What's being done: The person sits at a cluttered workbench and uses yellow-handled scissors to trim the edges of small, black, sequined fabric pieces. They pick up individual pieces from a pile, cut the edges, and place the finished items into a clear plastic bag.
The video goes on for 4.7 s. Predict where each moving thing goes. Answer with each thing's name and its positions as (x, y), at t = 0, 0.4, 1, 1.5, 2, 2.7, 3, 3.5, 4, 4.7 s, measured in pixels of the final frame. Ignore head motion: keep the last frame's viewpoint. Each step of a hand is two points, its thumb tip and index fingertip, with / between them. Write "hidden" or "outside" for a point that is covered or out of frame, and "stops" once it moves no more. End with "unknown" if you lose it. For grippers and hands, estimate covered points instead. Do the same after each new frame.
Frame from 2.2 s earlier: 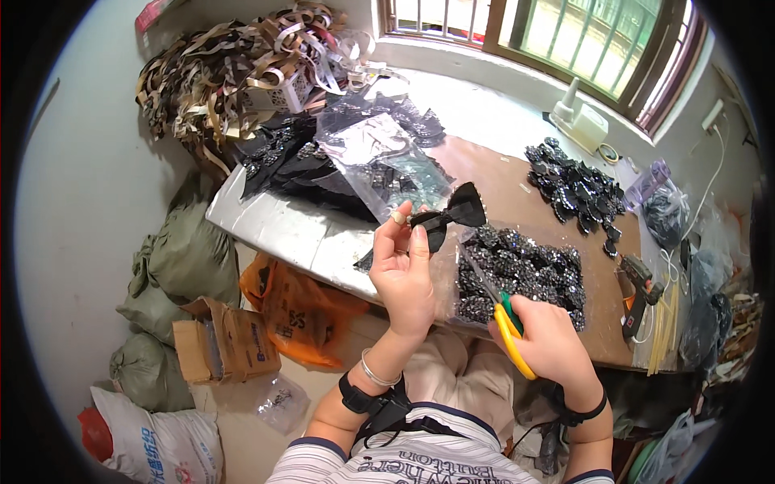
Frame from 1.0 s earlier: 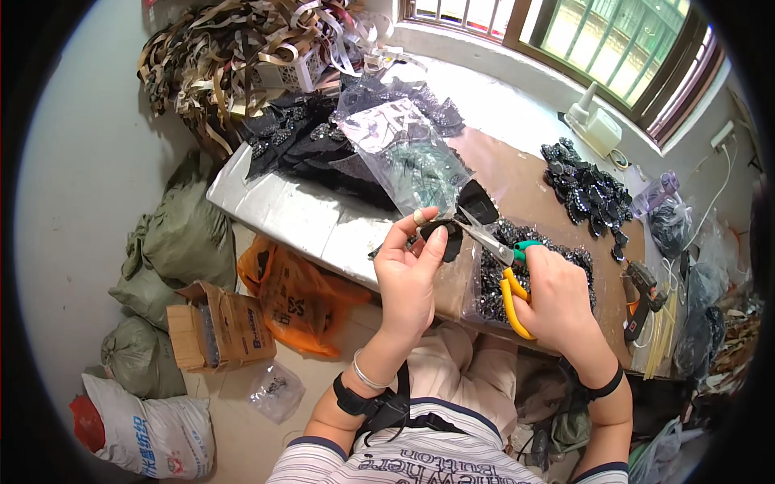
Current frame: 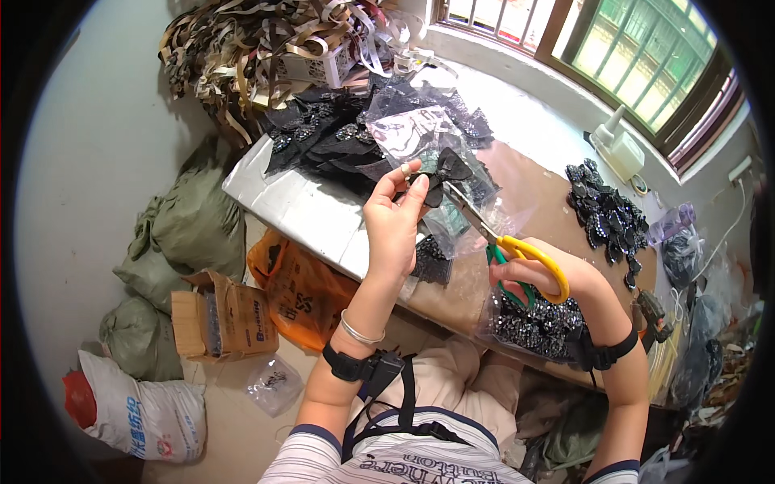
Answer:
scissors with yellow and green handles: (494, 238) (497, 238) (489, 224) (523, 221) (634, 215) (619, 294) (616, 296) (611, 309) (610, 311) (624, 301)
black sequined bow: (440, 178) (450, 187) (448, 181) (459, 145) hidden hidden hidden hidden hidden hidden
black sequined bow: hidden hidden hidden hidden (591, 232) (584, 294) (578, 309) (571, 329) (575, 340) (580, 320)
black sequined bow: hidden hidden hidden hidden (589, 234) (591, 292) (583, 306) (575, 327) (576, 342) (572, 289)
left hand: (425, 179)/(419, 163) (433, 192)/(428, 176) (433, 193)/(422, 176) (451, 135)/(449, 120) (575, 216)/(575, 198) (565, 302)/(586, 289) (570, 336)/(585, 322) (569, 324)/(577, 305) (572, 322)/(575, 319) (555, 275)/(557, 265)
right hand: (497, 273)/(500, 281) (504, 272)/(505, 287) (493, 254)/(506, 276) (524, 252)/(527, 271) (602, 225)/(607, 223) (597, 302)/(591, 297) (583, 312)/(591, 297) (578, 326)/(584, 308) (573, 344)/(580, 311) (595, 319)/(593, 297)

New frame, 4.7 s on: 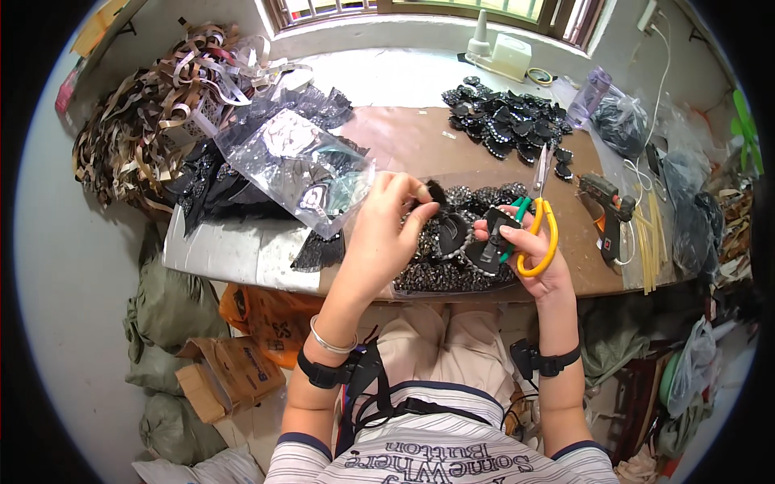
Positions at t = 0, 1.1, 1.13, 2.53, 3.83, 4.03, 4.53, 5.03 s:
scissors with yellow and green handles: (538, 197) (522, 210) (522, 210) (433, 224) (357, 187) (365, 195) (366, 199) (351, 197)
black sequined bow: (494, 240) (486, 265) (485, 266) (369, 225) (305, 172) (314, 175) (320, 183) (322, 182)
black sequined bow: (443, 214) (411, 206) (411, 206) hidden hidden hidden hidden hidden
left hand: (427, 208)/(422, 197) (472, 247)/(466, 240) (470, 246)/(464, 240) (335, 233)/(352, 220) (282, 192)/(290, 174) (284, 197)/(294, 177) (286, 202)/(303, 185) (289, 200)/(305, 184)
right hand: (507, 233)/(502, 209) (487, 265)/(484, 220) (486, 265)/(484, 221) (451, 245)/(461, 218) (368, 210)/(387, 205) (383, 221)/(406, 220) (386, 227)/(410, 234) (368, 224)/(393, 233)

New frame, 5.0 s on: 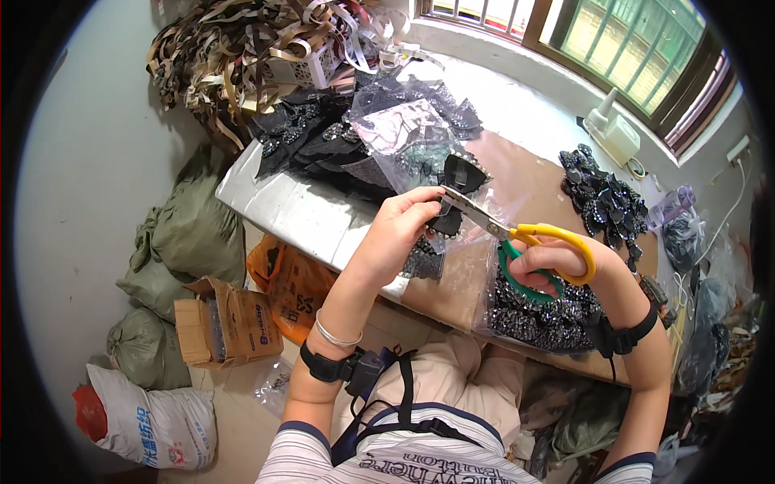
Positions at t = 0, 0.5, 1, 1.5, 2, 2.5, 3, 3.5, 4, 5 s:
scissors with yellow and green handles: (505, 232) (529, 209) (670, 253) (566, 319) (574, 328) (575, 318) (571, 298) (512, 242) (518, 253) (583, 224)
black sequined bow: (454, 195) (422, 127) (511, 181) (572, 228) stops
black sequined bow: hidden hidden hidden (530, 255) (528, 256) (542, 271) (542, 265) (442, 189) (461, 202) (463, 109)
left hand: (435, 203)/(449, 193) (419, 151)/(421, 133) (531, 253)/(546, 242) (516, 260)/(519, 244) (521, 268)/(520, 251) (530, 279)/(535, 266) (528, 269)/(533, 257) (429, 201)/(436, 185) (440, 210)/(453, 196) (453, 130)/(453, 102)
right hand: (516, 266)/(527, 281) (537, 241)/(539, 265) (659, 276)/(647, 289) (559, 345)/(563, 343) (572, 352)/(583, 346) (574, 340)/(591, 332) (571, 319)/(588, 313) (517, 271)/(526, 276) (527, 285)/(529, 294) (580, 250)/(578, 271)

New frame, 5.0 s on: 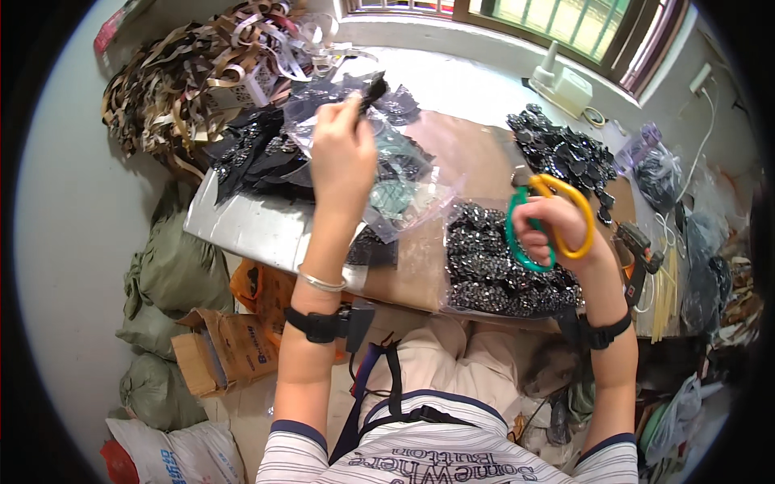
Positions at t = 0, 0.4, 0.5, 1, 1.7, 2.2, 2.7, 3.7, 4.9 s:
scissors with yellow and green handles: (526, 180) (629, 261) (622, 271) (558, 299) (490, 245) (473, 229) (490, 203) (513, 271) (459, 230)
black sequined bow: hidden hidden hidden (487, 250) (466, 281) (446, 273) (454, 261) (435, 254) (387, 210)
left hand: (369, 118)/(364, 91) (502, 238)/(524, 236) (506, 239)/(524, 235) (496, 246)/(514, 244) (467, 282)/(481, 288) (436, 254)/(452, 286) (439, 240)/(458, 271) (409, 236)/(443, 241) (365, 198)/(394, 204)
right hand: (527, 209)/(530, 231) (617, 282)/(607, 293) (609, 295)/(599, 304) (547, 321)/(552, 321) (486, 276)/(490, 252) (463, 264)/(474, 261) (473, 245)/(482, 248) (527, 290)/(539, 271) (468, 251)/(494, 242)

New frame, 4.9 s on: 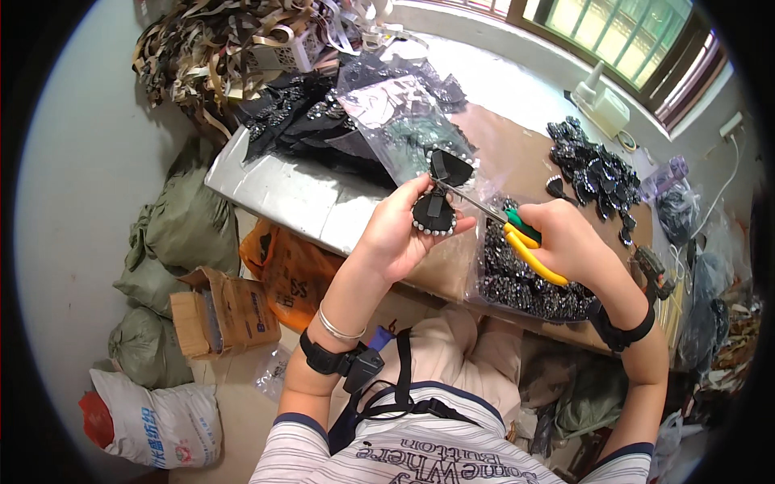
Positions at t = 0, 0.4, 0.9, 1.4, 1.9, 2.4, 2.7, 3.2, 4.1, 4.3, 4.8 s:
scissors with yellow and green handles: (505, 221) (515, 238) (523, 246) (519, 251) (518, 255) (500, 175) (572, 189) (642, 305) (617, 277) (616, 287) (613, 293)
black sequined bow: (441, 190) (439, 190) (452, 203) (463, 212) (460, 214) (442, 106) (444, 93) hidden hidden hidden hidden
left hand: (420, 175)/(449, 185) (422, 173)/(448, 173) (435, 187)/(460, 183) (431, 189)/(465, 187) (425, 187)/(460, 189) (440, 98)/(415, 82) (447, 105)/(446, 79) (506, 219)/(530, 219) (554, 283)/(559, 266) (550, 299)/(554, 286) (541, 308)/(535, 303)
right hand: (511, 244)/(536, 239) (520, 270)/(542, 269) (531, 280)/(546, 286) (530, 289)/(538, 303) (525, 289)/(545, 297) (504, 209)/(513, 228) (563, 224)/(553, 239) (624, 321)/(612, 323) (580, 290)/(583, 267) (576, 296)/(584, 276) (568, 305)/(578, 285)

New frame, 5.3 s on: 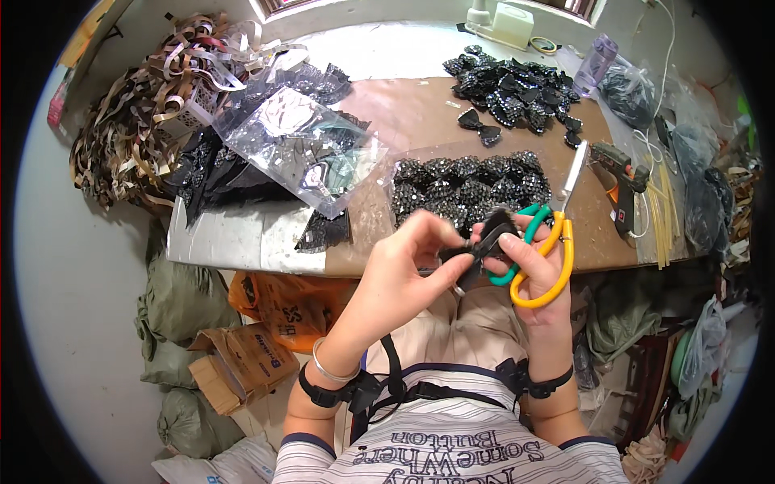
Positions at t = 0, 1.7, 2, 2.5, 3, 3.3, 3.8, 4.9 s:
scissors with yellow and green handles: (558, 208) (509, 260) (507, 256) (518, 276) (525, 282) (526, 285) (526, 255) (559, 269)
black sequined bow: (480, 249) (447, 250) (442, 247) (441, 228) (458, 239) (465, 245) (452, 191) (490, 136)
left hand: (462, 264)/(455, 248) (433, 255)/(449, 248) (422, 254)/(437, 240) (421, 246)/(431, 215) (436, 247)/(452, 228) (440, 256)/(458, 237) (436, 206)/(444, 184) (455, 186)/(468, 169)
right hand: (506, 239)/(505, 218) (524, 282)/(537, 261) (520, 277)/(536, 260) (527, 306)/(538, 293) (536, 320)/(545, 317) (539, 321)/(550, 326) (535, 289)/(557, 298) (547, 301)/(555, 317)

